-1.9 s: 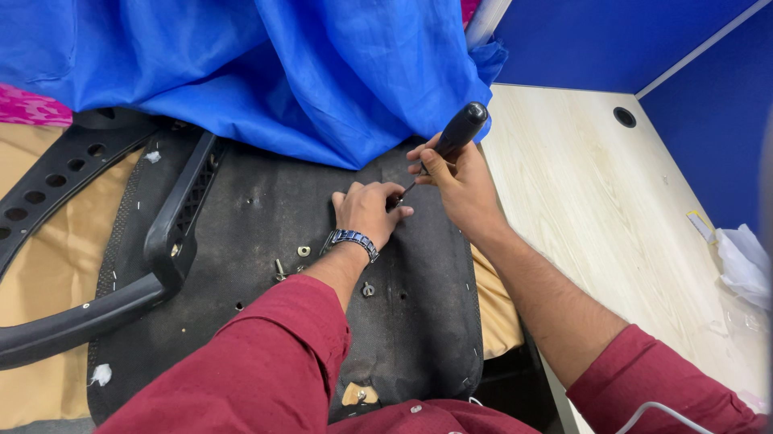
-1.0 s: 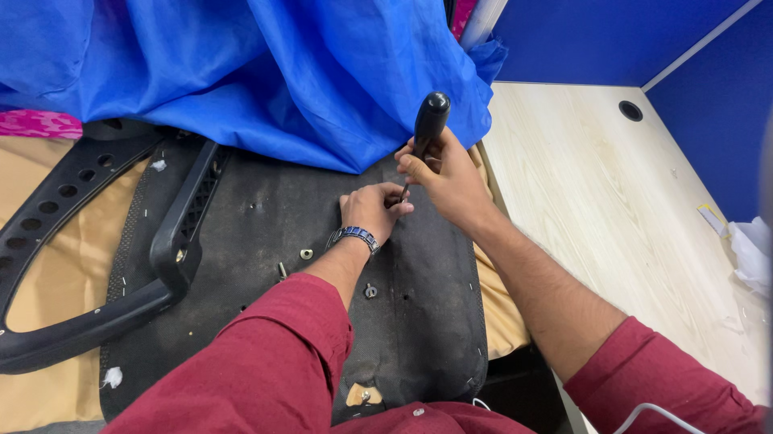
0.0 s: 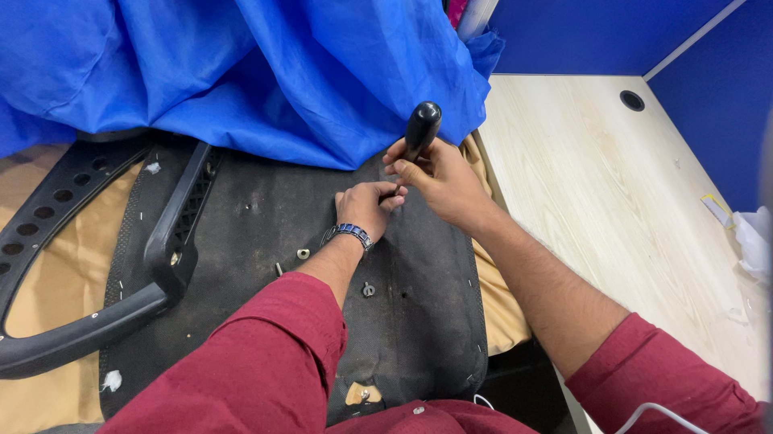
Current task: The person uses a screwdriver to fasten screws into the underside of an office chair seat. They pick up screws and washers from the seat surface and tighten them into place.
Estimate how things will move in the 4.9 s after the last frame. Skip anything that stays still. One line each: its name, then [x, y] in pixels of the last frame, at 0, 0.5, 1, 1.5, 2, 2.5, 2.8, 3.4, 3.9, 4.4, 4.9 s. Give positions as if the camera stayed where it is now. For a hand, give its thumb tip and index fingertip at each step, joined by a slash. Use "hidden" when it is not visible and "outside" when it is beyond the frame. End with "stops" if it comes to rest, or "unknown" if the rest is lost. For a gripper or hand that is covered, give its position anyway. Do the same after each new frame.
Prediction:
right hand: [392, 164]/[390, 154] [392, 166]/[403, 141] [397, 162]/[404, 147] [397, 161]/[396, 145] [394, 167]/[405, 149] [401, 161]/[400, 143] [390, 168]/[393, 144] [389, 170]/[397, 149] [389, 175]/[394, 154] [392, 173]/[392, 159] [393, 174]/[399, 159]

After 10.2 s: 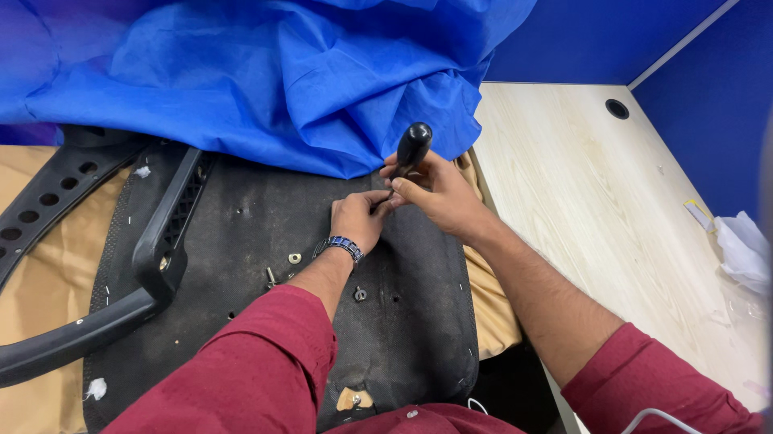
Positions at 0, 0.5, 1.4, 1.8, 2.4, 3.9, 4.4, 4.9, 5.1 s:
black-handled screwdriver: [411, 151] [418, 156] [419, 151] [428, 151] [422, 152] [415, 146] [422, 159] stops
right hand: [393, 181]/[389, 160] [394, 185]/[404, 164] [394, 181]/[404, 165] [398, 177]/[401, 162] [396, 179]/[401, 165] [395, 181]/[391, 163] [389, 186]/[395, 180] [393, 186]/[387, 176] [389, 188]/[394, 178]

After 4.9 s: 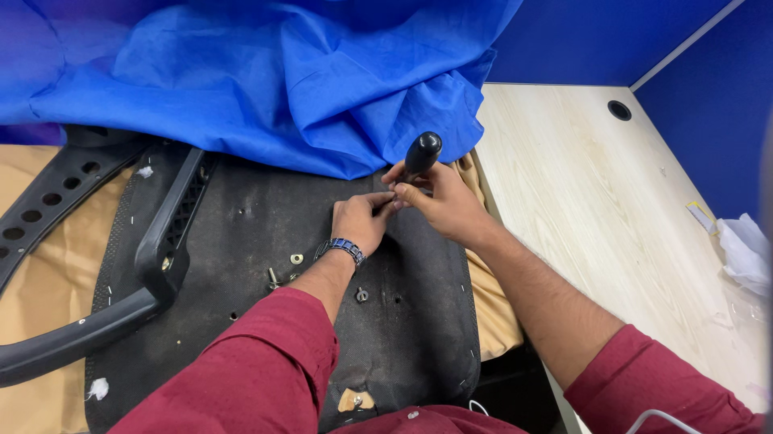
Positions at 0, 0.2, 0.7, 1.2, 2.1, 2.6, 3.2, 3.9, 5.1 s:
right hand: [393, 188]/[388, 178] [389, 191]/[394, 180] [391, 189]/[390, 171] [390, 187]/[403, 168] [392, 182]/[391, 180] [391, 188]/[394, 180] [391, 187]/[405, 175] [391, 188]/[398, 173] [392, 185]/[402, 169]

